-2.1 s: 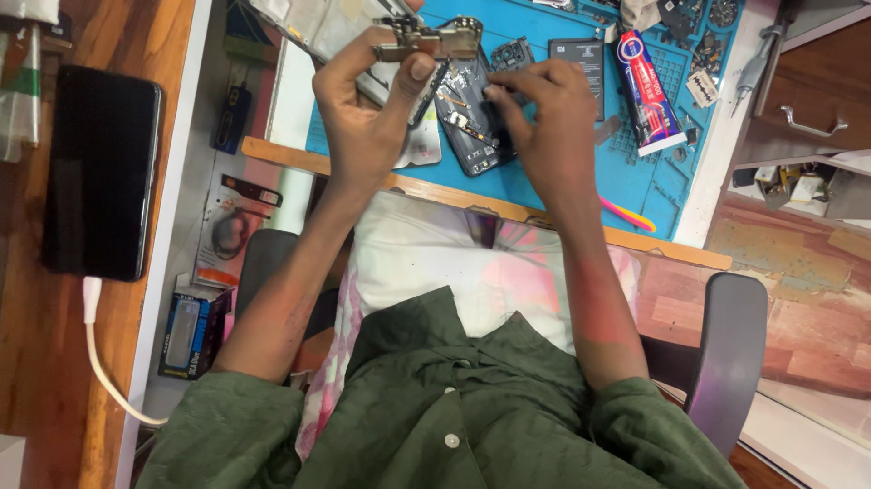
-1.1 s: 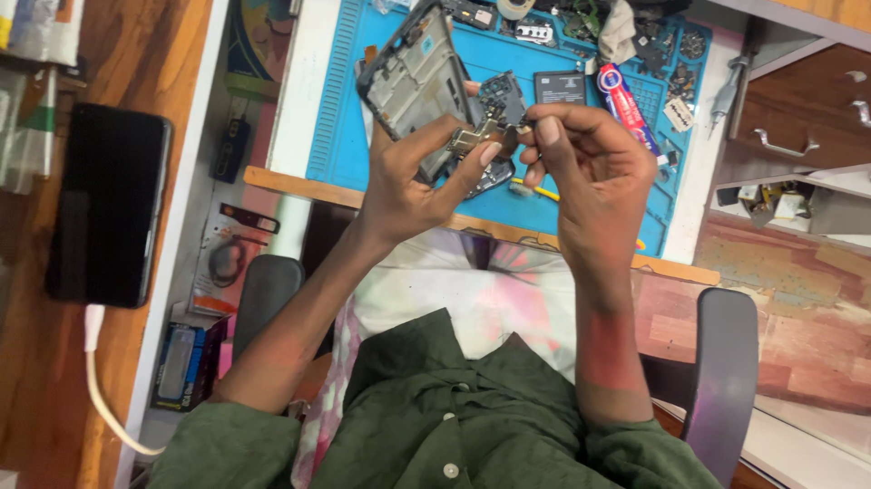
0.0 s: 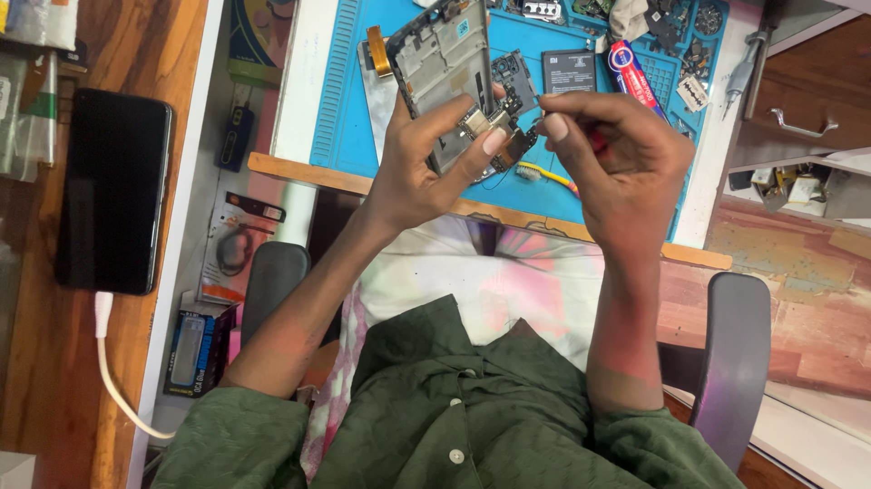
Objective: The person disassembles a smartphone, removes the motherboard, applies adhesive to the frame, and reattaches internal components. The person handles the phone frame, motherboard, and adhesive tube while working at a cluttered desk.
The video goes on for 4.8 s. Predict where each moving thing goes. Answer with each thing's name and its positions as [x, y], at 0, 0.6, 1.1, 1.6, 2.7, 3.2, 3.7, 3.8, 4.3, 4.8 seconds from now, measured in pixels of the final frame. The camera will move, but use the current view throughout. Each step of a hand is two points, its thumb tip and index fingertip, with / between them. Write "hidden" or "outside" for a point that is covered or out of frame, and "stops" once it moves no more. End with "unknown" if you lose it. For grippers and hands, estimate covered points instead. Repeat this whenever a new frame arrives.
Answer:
grey metal phone frame: [442, 71] [312, 46] [332, 49] [357, 40] [377, 46] [377, 47] [372, 50] [371, 50] [368, 50] [353, 47]
phone motherboard: [493, 129] [366, 50] [380, 57] [426, 74] [447, 75] [444, 71] [448, 71] [446, 71] [439, 68] [423, 70]
left hand: [498, 140]/[499, 105] [347, 53]/[358, 38] [366, 55]/[384, 36] [416, 72]/[422, 53] [449, 86]/[451, 72] [446, 83]/[449, 78] [448, 88]/[449, 82] [448, 83]/[446, 74] [447, 82]/[447, 74] [431, 72]/[423, 90]
right hand: [552, 116]/[555, 102] [529, 115]/[529, 101] [499, 135]/[499, 112] [477, 75]/[463, 59] [478, 57]/[488, 42] [474, 43]/[492, 14] [490, 54]/[498, 34] [486, 52]/[492, 35] [471, 51]/[486, 28] [459, 55]/[476, 16]

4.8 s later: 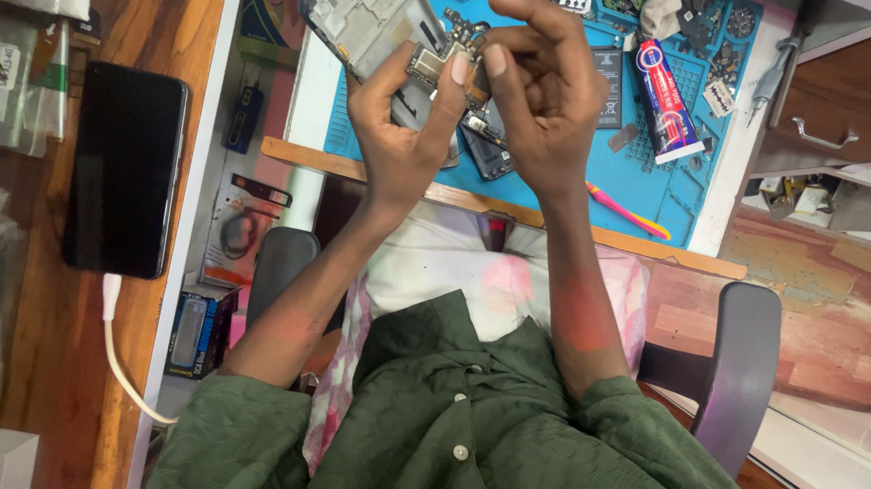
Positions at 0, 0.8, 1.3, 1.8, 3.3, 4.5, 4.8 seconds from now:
grey metal phone frame: [381, 38] [388, 40] [394, 38] [408, 44] [406, 47] [413, 67] [428, 76]
phone motherboard: [450, 65] [451, 66] [458, 67] [469, 70] [475, 74] [476, 103] [489, 105]
left hand: [460, 68]/[449, 86] [464, 74]/[456, 73] [459, 71]/[462, 76] [475, 78]/[469, 70] [481, 88]/[473, 76] [489, 112]/[474, 101] [504, 117]/[483, 103]
right hand: [489, 53]/[510, 12] [483, 62]/[496, 29] [497, 58]/[504, 29] [500, 56]/[512, 32] [510, 68]/outside [513, 78]/[532, 63] [522, 77]/[534, 65]

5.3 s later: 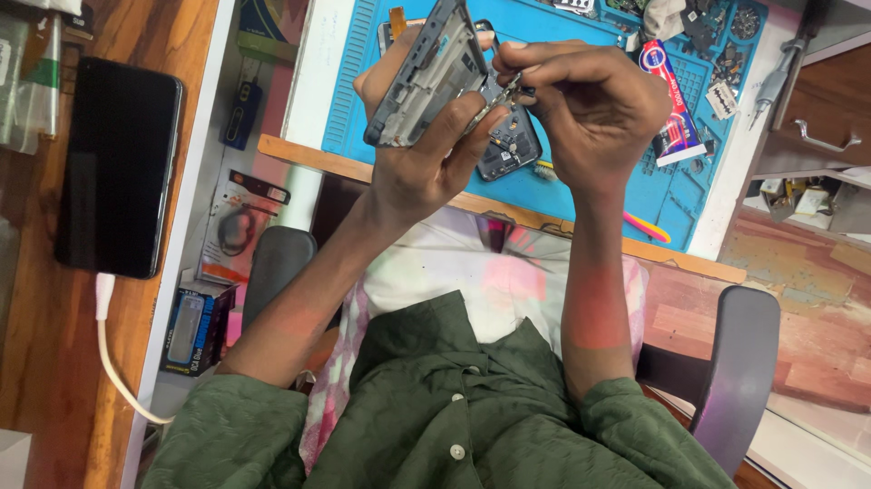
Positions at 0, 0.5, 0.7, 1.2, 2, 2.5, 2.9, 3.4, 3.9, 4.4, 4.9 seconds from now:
grey metal phone frame: [430, 76] [424, 70] [424, 70] [421, 65] [418, 50] [403, 40] [420, 43] [404, 40] stops
phone motherboard: [491, 105] [484, 100] [484, 100] [483, 98] [480, 79] [504, 85] [509, 96] [499, 67] [488, 61] [490, 60] [488, 72]
left hand: [508, 116]/[490, 104] [497, 112]/[481, 100] [496, 113]/[481, 103] [500, 112]/[491, 96] [492, 90]/[485, 58] [450, 126]/[487, 59] [495, 113]/[472, 101] [491, 85]/[474, 81] [486, 81]/[469, 78] [485, 80]/[469, 76] [490, 91]/[478, 69]
right hand: [533, 68]/[538, 66] [519, 76]/[531, 64] [513, 84]/[529, 65] [510, 87]/[515, 72] [510, 70]/[508, 60] [533, 68]/[545, 5] [508, 86]/[508, 46] [510, 120]/[529, 117] [527, 116]/[531, 110] [526, 135]/[521, 123] [524, 140]/[514, 127]

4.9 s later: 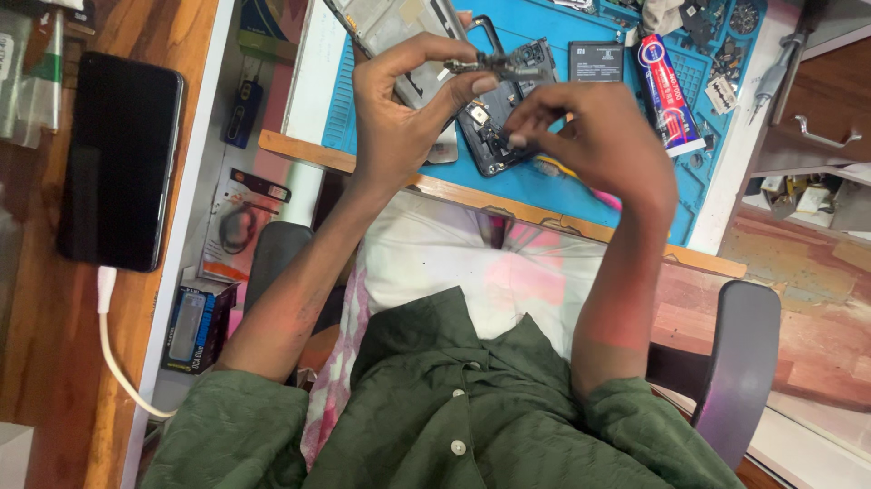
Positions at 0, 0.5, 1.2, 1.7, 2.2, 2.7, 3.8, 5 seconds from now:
grey metal phone frame: [404, 34] [409, 38] [425, 45] [426, 44] [422, 42] [413, 40] [427, 36] [377, 22]
phone motherboard: [487, 65] [497, 83] [496, 81] [496, 84] [492, 83] [483, 78] [489, 81] [496, 55]
left hand: [490, 84]/[478, 63] [493, 98]/[477, 82] [496, 90]/[483, 79] [496, 97]/[481, 87] [494, 89]/[478, 82] [487, 79]/[471, 77] [498, 89]/[480, 81] [465, 68]/[474, 43]
right hand: [524, 135]/[514, 122] [570, 72]/[583, 46] [547, 60]/[575, 23] [529, 74]/outside [517, 64]/[517, 18] [510, 76]/[528, 5] [509, 73]/[523, 8] [527, 79]/[524, 60]

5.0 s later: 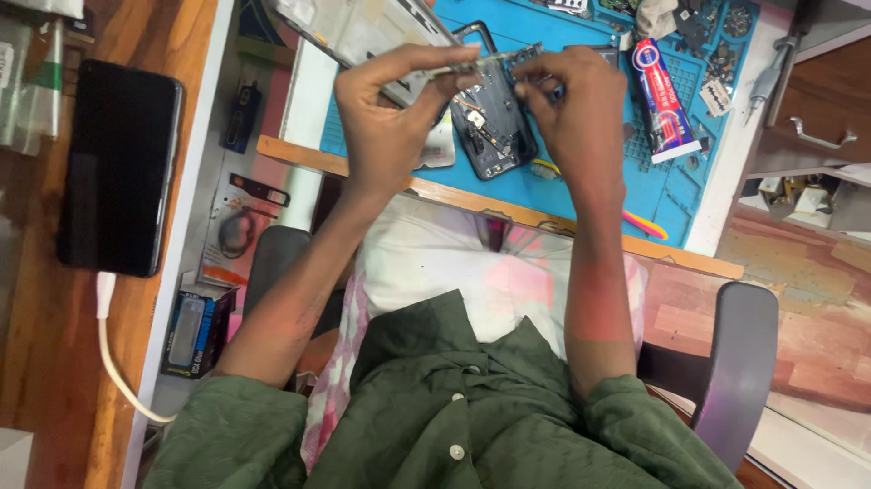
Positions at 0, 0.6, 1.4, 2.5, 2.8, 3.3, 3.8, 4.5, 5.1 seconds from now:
grey metal phone frame: [374, 30] [401, 78] [425, 104] [448, 47] [433, 45] [431, 49] [420, 47] [428, 47] [430, 48]
phone motherboard: [493, 61] [493, 95] [489, 101] [490, 108] [484, 98] [471, 101] [461, 96] [466, 96] [470, 96]
left hand: [461, 74]/[470, 50] [469, 102]/[490, 91] [497, 119]/[507, 108] [502, 102]/[495, 107] [499, 93]/[496, 93] [496, 88]/[488, 91] [487, 81]/[474, 84] [491, 77]/[482, 75] [498, 87]/[492, 76]
right hand: [523, 84]/[521, 65] [540, 112]/[527, 97] [534, 88]/[549, 82] [524, 87]/[542, 72] [521, 81]/[537, 64] [523, 68]/[520, 58] [512, 65]/[515, 49] [517, 65]/[515, 46] [520, 72]/[522, 48]

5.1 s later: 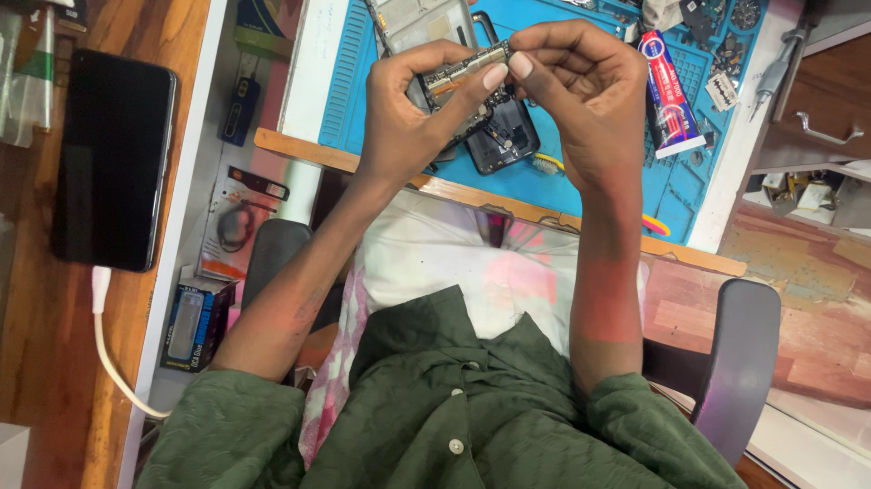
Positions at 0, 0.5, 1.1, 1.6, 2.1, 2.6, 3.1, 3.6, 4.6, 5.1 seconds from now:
grey metal phone frame: [427, 38] [423, 38] [427, 40] [412, 32] [425, 34] [426, 37] [431, 36] [412, 26] [459, 63] [471, 66]
left hand: [496, 79]/[491, 67] [493, 71]/[488, 68] [497, 69]/[494, 62] [483, 65]/[474, 68] [494, 66]/[487, 69] [498, 72]/[491, 72] [504, 74]/[497, 70] [483, 62]/[476, 71] [495, 87]/[471, 99] [496, 76]/[476, 88]
right hand: [519, 63]/[522, 38] [517, 59]/[519, 39] [517, 54]/[522, 29] [500, 53]/[496, 30] [521, 53]/[506, 37] [515, 57]/[510, 42] [518, 61]/[514, 45] [540, 59]/[536, 35] [730, 87]/[759, 66] [847, 70]/[855, 56]

